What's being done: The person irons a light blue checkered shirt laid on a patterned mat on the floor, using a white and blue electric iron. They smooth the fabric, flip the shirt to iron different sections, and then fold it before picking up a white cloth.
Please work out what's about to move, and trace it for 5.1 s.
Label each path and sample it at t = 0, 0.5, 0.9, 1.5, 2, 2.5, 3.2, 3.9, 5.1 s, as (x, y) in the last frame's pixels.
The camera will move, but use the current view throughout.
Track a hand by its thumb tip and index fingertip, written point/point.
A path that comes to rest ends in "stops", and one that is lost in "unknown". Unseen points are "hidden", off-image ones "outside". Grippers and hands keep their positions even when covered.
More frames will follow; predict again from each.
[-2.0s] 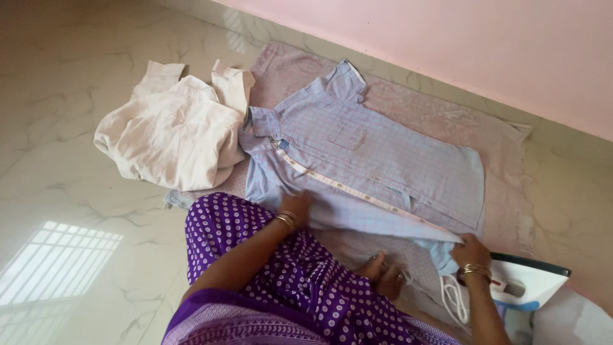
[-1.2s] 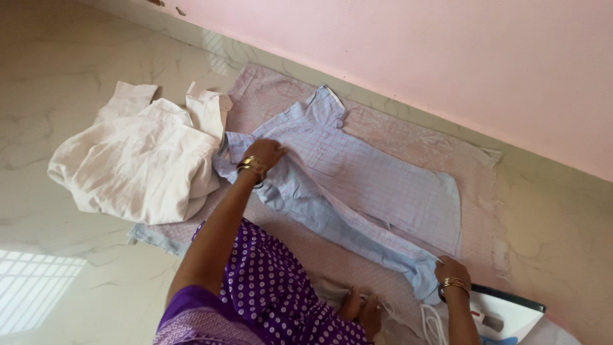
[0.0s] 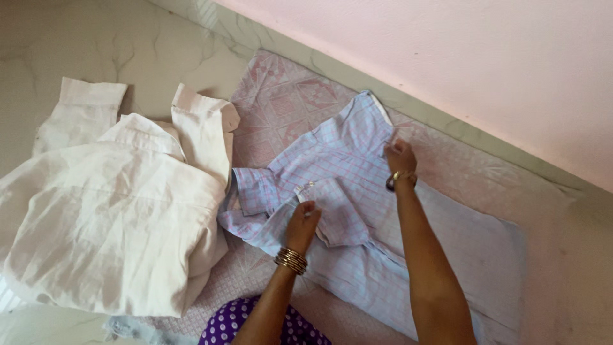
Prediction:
light blue checkered shirt: (374, 230) (371, 245) (387, 255) (389, 265) (445, 292) (475, 305) (495, 321) outside outside
left hand: (318, 211)/(312, 204) (295, 205)/(291, 202) (251, 223)/(242, 219) (285, 234)/(276, 225) (399, 281)/(388, 264) (395, 288)/(388, 270) (411, 312)/(417, 319) (391, 310)/(391, 304) outside
right hand: (386, 143)/(396, 140) (383, 231)/(378, 218) (342, 262)/(347, 243) (347, 271)/(352, 249) (475, 314)/(475, 304) (410, 292)/(438, 267) (441, 314)/(476, 302) outside outside

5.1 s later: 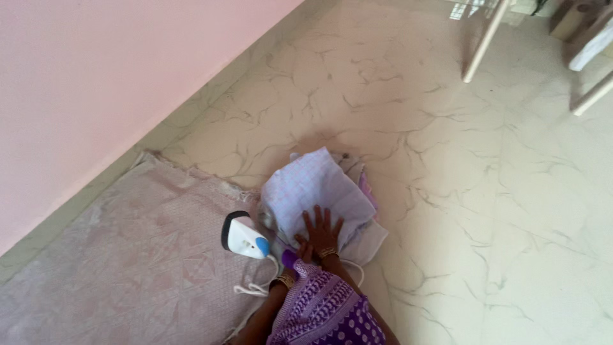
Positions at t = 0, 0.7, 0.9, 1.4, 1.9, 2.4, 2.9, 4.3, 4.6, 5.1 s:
light blue checkered shirt: (314, 196) (325, 212) stops
white long-sleeved shirt: outside outside outside outside outside outside (113, 340) outside outside outside
left hand: (313, 262)/(313, 254) (229, 287)/(232, 275) (157, 326)/(158, 307) outside outside outside outside outside outside unknown
right hand: (296, 235)/(306, 211) (302, 240)/(307, 207) (302, 241)/(303, 208) (240, 197)/(235, 177) outside outside (174, 263)/(183, 250) outside unknown

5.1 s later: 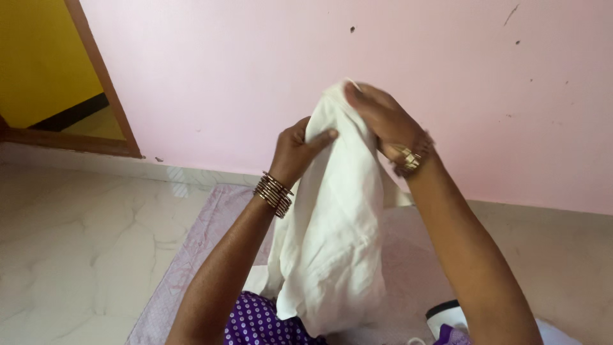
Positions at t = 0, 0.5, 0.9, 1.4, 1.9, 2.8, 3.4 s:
white long-sleeved shirt: (333, 220) (301, 193) (311, 176) (301, 184) (310, 185) (306, 204) (277, 121)
left hand: (334, 137)/(326, 120) (272, 74)/(273, 60) (234, 72)/(241, 68) (310, 83)/(316, 73) (304, 67)/(316, 47) (212, 78)/(219, 86) (177, 55)/(169, 45)
right hand: (345, 91)/(332, 95) (349, 286)/(358, 258) (443, 174)/(461, 149) (345, 255)/(349, 234) (329, 275)/(335, 265) (464, 234)/(462, 232) (528, 192)/(533, 182)

